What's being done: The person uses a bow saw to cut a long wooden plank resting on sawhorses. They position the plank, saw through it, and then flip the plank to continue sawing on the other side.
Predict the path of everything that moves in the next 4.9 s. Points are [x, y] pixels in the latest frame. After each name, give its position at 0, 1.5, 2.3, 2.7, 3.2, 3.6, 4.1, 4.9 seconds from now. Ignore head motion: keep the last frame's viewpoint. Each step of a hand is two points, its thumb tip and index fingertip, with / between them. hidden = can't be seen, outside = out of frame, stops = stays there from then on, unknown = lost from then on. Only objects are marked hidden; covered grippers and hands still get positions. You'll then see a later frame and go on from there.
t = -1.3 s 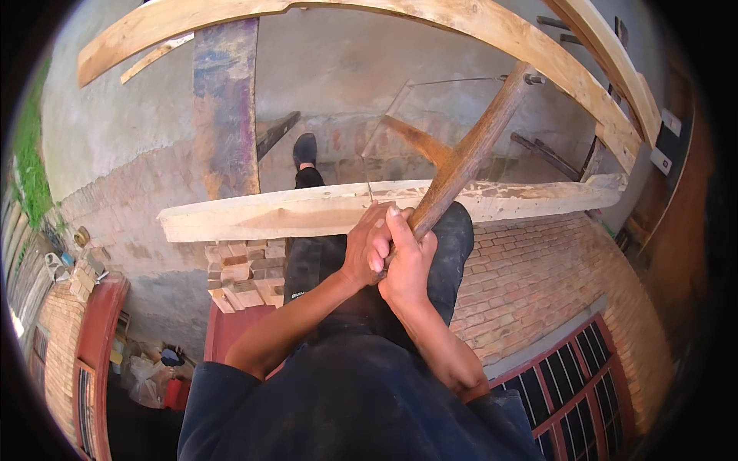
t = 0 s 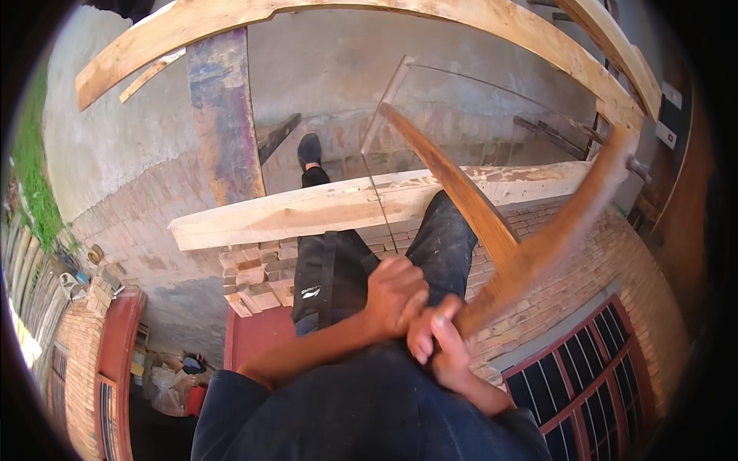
wooden bow saw: [452, 179] [442, 174] [411, 137] [417, 142] [426, 143] [440, 164] [431, 158] [424, 150]
left hand: [428, 294]/[418, 288] [419, 286]/[430, 265] [406, 246]/[413, 221] [409, 253]/[413, 231] [404, 246]/[411, 224] [414, 277]/[424, 253] [417, 278]/[422, 249] [414, 261]/[417, 236]
right hand: [434, 305]/[437, 323] [422, 296]/[426, 319] [392, 227]/[399, 252] [401, 235]/[406, 260] [408, 225]/[405, 251] [422, 279]/[423, 299] [417, 279]/[422, 300] [416, 252]/[419, 277]

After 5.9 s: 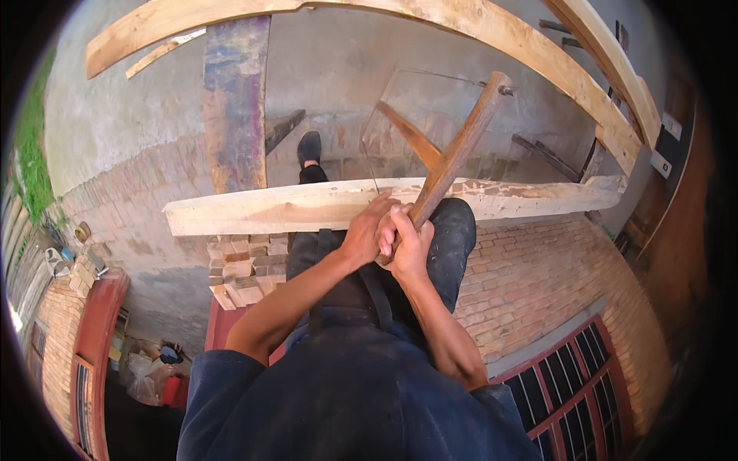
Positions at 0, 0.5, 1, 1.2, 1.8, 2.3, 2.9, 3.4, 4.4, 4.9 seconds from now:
wooden bow saw: [414, 136] [410, 134] [414, 136] [444, 177] [444, 177] [453, 194] [448, 184] [450, 194] [450, 176] [439, 173]
left hand: [396, 232]/[402, 212] [399, 236]/[405, 216] [400, 242]/[404, 220] [417, 293]/[423, 272] [428, 299]/[422, 296] [432, 313]/[426, 306] [426, 303]/[419, 302] [429, 304]/[426, 299] [435, 285]/[425, 286] [425, 285]/[424, 280]
right hand: [397, 216]/[400, 236] [395, 210]/[394, 239] [389, 215]/[392, 241] [422, 296]/[420, 315] [435, 308]/[433, 326] [442, 329]/[443, 341] [432, 315]/[432, 328] [434, 324]/[437, 333] [447, 291]/[445, 308] [433, 296]/[435, 315]

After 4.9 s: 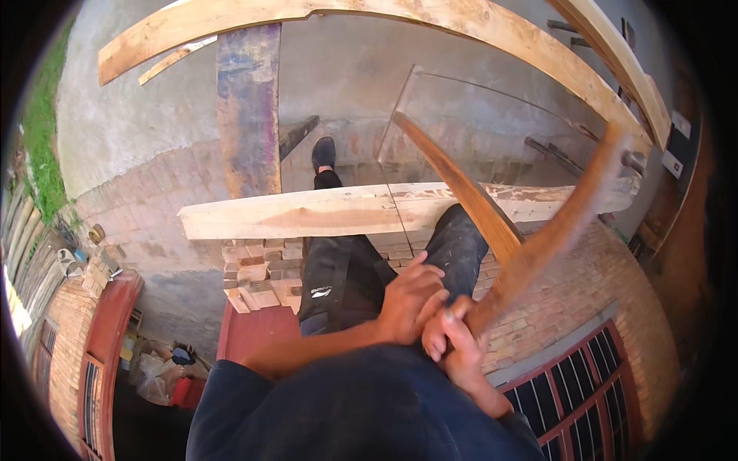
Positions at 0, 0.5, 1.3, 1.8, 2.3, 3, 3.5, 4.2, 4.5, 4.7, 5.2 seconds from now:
wooden bow saw: [457, 179] [461, 189] [431, 146] [436, 148] [436, 146] [442, 165] [447, 172] [447, 186] [427, 155] [449, 189] [452, 190]
left hand: [440, 291]/[439, 287] [439, 300]/[443, 292] [420, 255]/[428, 228] [421, 241]/[425, 225] [420, 250]/[428, 227] [423, 273]/[434, 249] [426, 280]/[434, 252] [438, 300]/[446, 281] [424, 267]/[433, 254] [436, 300]/[439, 286] [439, 297]/[444, 292]
right hand: [447, 302]/[448, 322] [448, 318]/[450, 333] [415, 234]/[418, 255] [420, 224]/[422, 246] [408, 224]/[410, 250] [419, 267]/[422, 292] [425, 278]/[429, 297] [426, 312]/[432, 331] [411, 256]/[416, 278] [426, 312]/[432, 326] [434, 314]/[439, 330]

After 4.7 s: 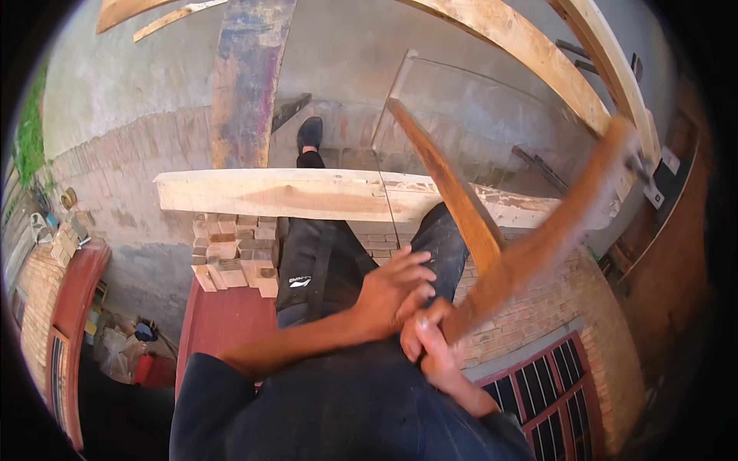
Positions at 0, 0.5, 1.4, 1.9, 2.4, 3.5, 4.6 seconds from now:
wooden bow saw: [450, 184] [452, 185] [450, 158] [453, 160] [452, 172] [459, 190] [450, 164]
left hand: [422, 295]/[426, 282] [425, 292]/[430, 287] [413, 265]/[424, 248] [424, 276]/[432, 258] [424, 282]/[432, 265] [430, 308]/[440, 285] [426, 279]/[435, 260]
right hand: [422, 308]/[425, 323] [429, 310]/[430, 326] [417, 259]/[416, 286] [428, 271]/[428, 294] [436, 293]/[434, 310] [429, 322]/[429, 339] [431, 277]/[430, 299]

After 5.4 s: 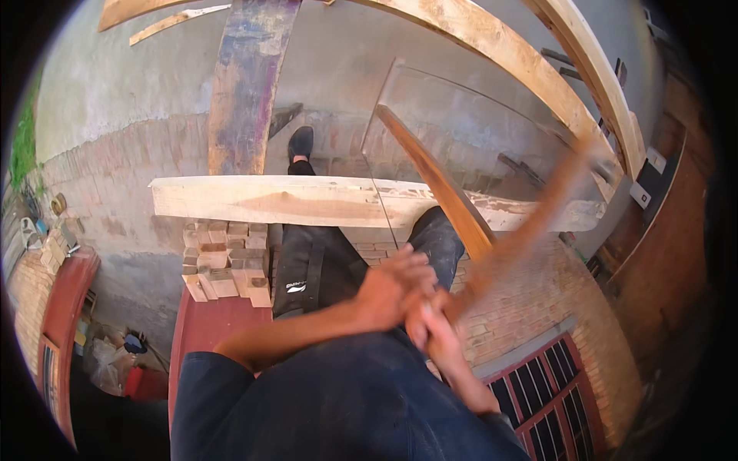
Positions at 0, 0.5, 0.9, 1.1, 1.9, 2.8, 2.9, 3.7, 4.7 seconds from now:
wooden bow saw: [438, 179] [434, 174] [423, 147] [450, 192] [418, 146] [437, 168] [427, 156] [442, 181] [434, 179]
left hand: [423, 292]/[432, 276] [422, 290]/[427, 276] [410, 255]/[418, 236] [429, 308]/[439, 285] [410, 256]/[418, 239] [413, 276]/[424, 258] [409, 264]/[420, 245] [423, 295]/[433, 269] [419, 292]/[429, 265]
right hand: [424, 297]/[427, 312] [414, 293]/[416, 310] [406, 241]/[408, 260] [426, 327]/[429, 341] [405, 249]/[410, 266] [415, 269]/[416, 290] [410, 246]/[409, 271] [422, 308]/[428, 328] [421, 302]/[420, 315]

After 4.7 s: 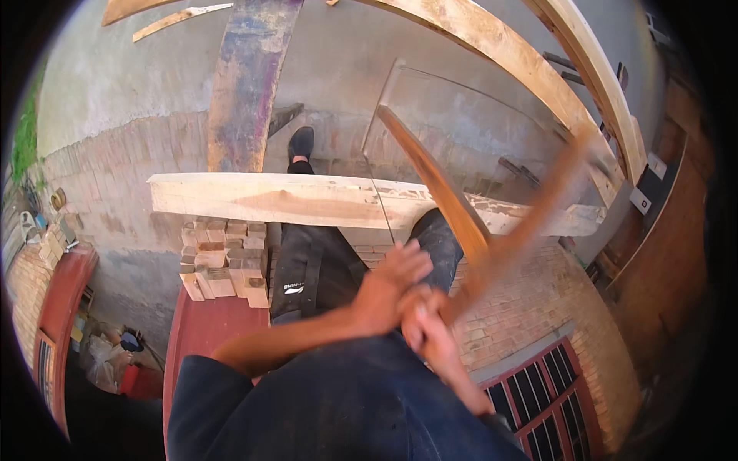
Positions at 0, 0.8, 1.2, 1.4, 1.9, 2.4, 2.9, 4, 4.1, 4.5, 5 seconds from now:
wooden bow saw: [436, 179] [430, 152] [452, 190] [420, 149] [421, 149] [420, 151] [415, 148] [439, 186] [452, 206] [450, 199] [447, 194]
left hand: [418, 294]/[429, 266] [407, 253]/[416, 228] [432, 305]/[439, 278] [416, 260]/[423, 245] [415, 261]/[416, 252] [413, 264]/[415, 245] [415, 260]/[419, 248] [431, 310]/[434, 296] [438, 325]/[441, 312] [434, 331]/[429, 321] [431, 325]/[427, 313]
right hand: [420, 303]/[418, 317] [407, 234]/[410, 255] [436, 322]/[433, 334] [406, 249]/[403, 266] [399, 240]/[402, 260] [401, 245]/[406, 263] [398, 247]/[400, 267] [419, 321]/[418, 335] [430, 349]/[425, 355] [424, 350]/[422, 358] [422, 342]/[422, 352]

